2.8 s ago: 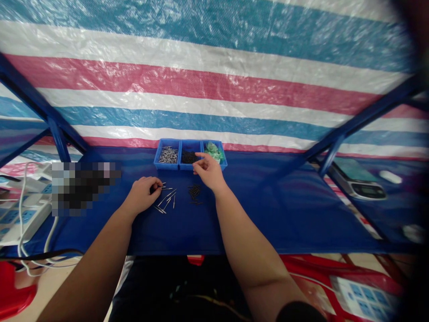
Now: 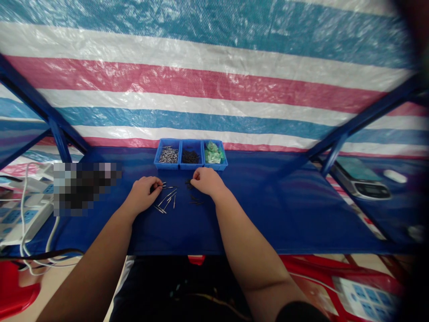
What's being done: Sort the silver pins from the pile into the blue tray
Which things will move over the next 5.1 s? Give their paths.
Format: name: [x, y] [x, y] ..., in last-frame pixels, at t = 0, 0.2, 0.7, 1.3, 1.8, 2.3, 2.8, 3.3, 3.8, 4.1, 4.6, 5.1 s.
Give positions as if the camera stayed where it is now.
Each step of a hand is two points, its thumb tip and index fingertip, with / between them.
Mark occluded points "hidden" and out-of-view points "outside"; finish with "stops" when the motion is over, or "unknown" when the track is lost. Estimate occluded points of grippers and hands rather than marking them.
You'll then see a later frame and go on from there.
black screw: [190, 182] [194, 175] [195, 162] hidden hidden hidden hidden hidden hidden hidden hidden hidden
black screw: hidden hidden hidden hidden hidden hidden hidden hidden hidden hidden [186, 182] [196, 173]
right hand: [194, 181]/[195, 181] [196, 178]/[195, 176] [194, 166]/[194, 158] [178, 182]/[178, 183] [190, 175]/[189, 175] [193, 183]/[188, 179] [192, 183]/[188, 183] [196, 180]/[193, 180] [190, 182]/[187, 177] [190, 183]/[186, 183] [191, 184]/[185, 181] [197, 174]/[196, 175]

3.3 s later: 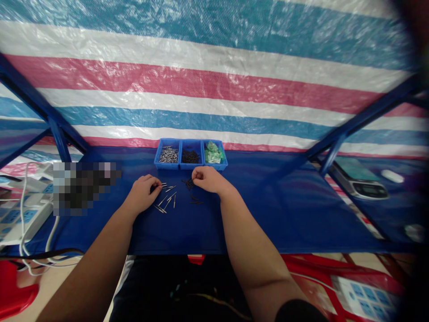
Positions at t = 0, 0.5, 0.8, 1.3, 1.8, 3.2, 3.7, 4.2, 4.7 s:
black screw: hidden hidden hidden [186, 182] [196, 173] [193, 166] hidden hidden hidden
left hand: [161, 186]/[160, 187] [161, 185]/[160, 187] [161, 186]/[161, 188] [161, 186]/[160, 188] [161, 187]/[161, 188] [158, 179]/[157, 181] [157, 180]/[155, 179] [166, 154]/[161, 149] [165, 162]/[165, 162]
right hand: [196, 180]/[193, 180] [190, 182]/[187, 177] [190, 183]/[187, 183] [191, 184]/[185, 181] [197, 174]/[196, 175] [194, 171]/[193, 166] [191, 172]/[190, 170] [191, 175]/[190, 172] [192, 187]/[191, 183]

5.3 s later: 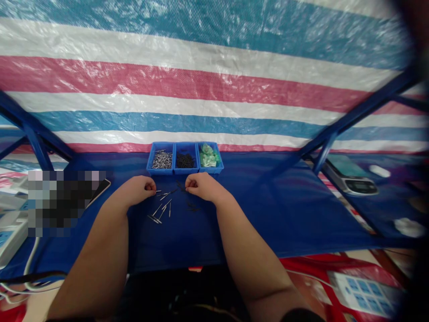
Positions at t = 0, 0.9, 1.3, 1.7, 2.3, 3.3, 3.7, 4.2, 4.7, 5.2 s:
silver pin: [158, 191] [167, 180] [171, 181] [171, 180] [159, 163] hidden hidden hidden hidden hidden
silver pin: [164, 196] [164, 196] [164, 196] [164, 196] [164, 196] [165, 176] [161, 164] hidden hidden hidden
left hand: [154, 192]/[154, 192] [159, 171]/[157, 173] [164, 183]/[166, 180] [166, 181]/[164, 182] [156, 165]/[154, 160] [164, 181]/[162, 183] [161, 162]/[160, 163] [163, 162]/[159, 151] [164, 182]/[161, 182] [165, 195]/[164, 195]
right hand: [191, 189]/[187, 189] [187, 174]/[187, 168] [187, 180]/[186, 177] [187, 181]/[185, 178] [186, 183]/[184, 179] [191, 189]/[187, 190] [191, 189]/[187, 188] [191, 189]/[188, 188] [190, 181]/[192, 180] [186, 184]/[185, 180]

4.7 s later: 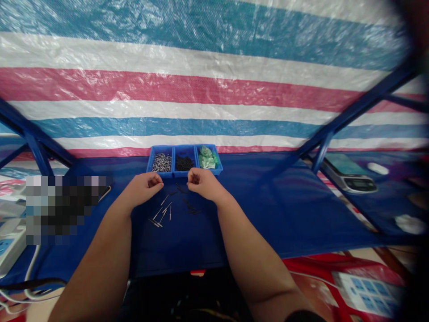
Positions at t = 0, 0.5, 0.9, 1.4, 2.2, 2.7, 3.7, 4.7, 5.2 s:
silver pin: [165, 199] [166, 198] [168, 183] [165, 176] [160, 171] hidden hidden hidden hidden
black screw: hidden hidden [183, 190] [185, 189] [188, 168] hidden hidden hidden hidden
black screw: hidden hidden hidden hidden hidden [180, 189] [190, 168] hidden hidden
left hand: [164, 185]/[161, 185] [165, 198]/[164, 198] [167, 187]/[166, 191] [165, 175]/[164, 172] [162, 174]/[162, 169] [165, 191]/[163, 191] [164, 200]/[165, 197] stops
right hand: [189, 184]/[192, 182] [186, 186]/[184, 183] [190, 194]/[185, 191] [191, 193]/[187, 191] [187, 176]/[190, 168] [184, 192]/[180, 188] [189, 169]/[194, 166] [176, 208]/[167, 204] [184, 193]/[179, 194]

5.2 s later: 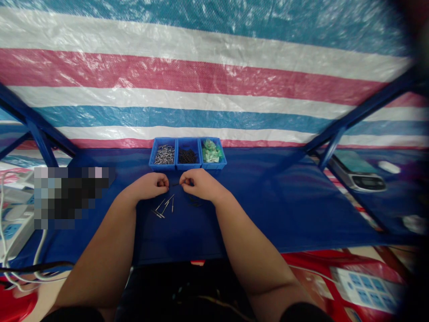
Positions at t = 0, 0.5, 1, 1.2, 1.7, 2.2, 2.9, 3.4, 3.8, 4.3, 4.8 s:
black screw: hidden hidden hidden [180, 183] [190, 183] [195, 180] [194, 162] hidden hidden hidden hidden
left hand: [166, 189]/[167, 189] [167, 188]/[167, 188] [173, 186]/[172, 184] [174, 186]/[173, 186] [181, 190]/[181, 189] [179, 187]/[181, 187] [170, 189]/[171, 191] [175, 190]/[178, 188] [173, 190]/[174, 191] [169, 191]/[168, 192] [171, 197]/[168, 198]
right hand: [187, 186]/[181, 187] [199, 189]/[196, 189] [189, 184]/[186, 182] [183, 181]/[182, 178] [192, 181]/[190, 183] [199, 182]/[195, 182] [194, 163]/[195, 163] [193, 173]/[191, 172] [193, 173]/[191, 171] [191, 164]/[193, 151] [188, 176]/[187, 175]

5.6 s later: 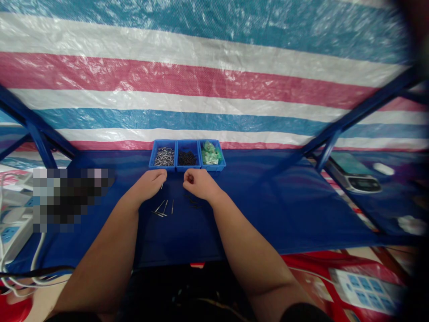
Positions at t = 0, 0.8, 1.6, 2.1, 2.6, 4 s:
silver pin: [162, 185] [160, 165] hidden hidden hidden hidden
silver pin: [160, 207] [160, 207] [160, 207] [161, 203] [170, 185] hidden
black screw: hidden hidden [181, 188] [192, 160] hidden hidden
left hand: [165, 176]/[161, 183] [160, 159]/[162, 164] [167, 197]/[167, 195] [159, 206]/[166, 200] [165, 189]/[168, 187] [169, 194]/[170, 193]
right hand: [187, 183]/[186, 183] [187, 176]/[187, 175] [187, 188]/[181, 187] [192, 162]/[193, 158] [187, 188]/[189, 185] [191, 179]/[188, 179]

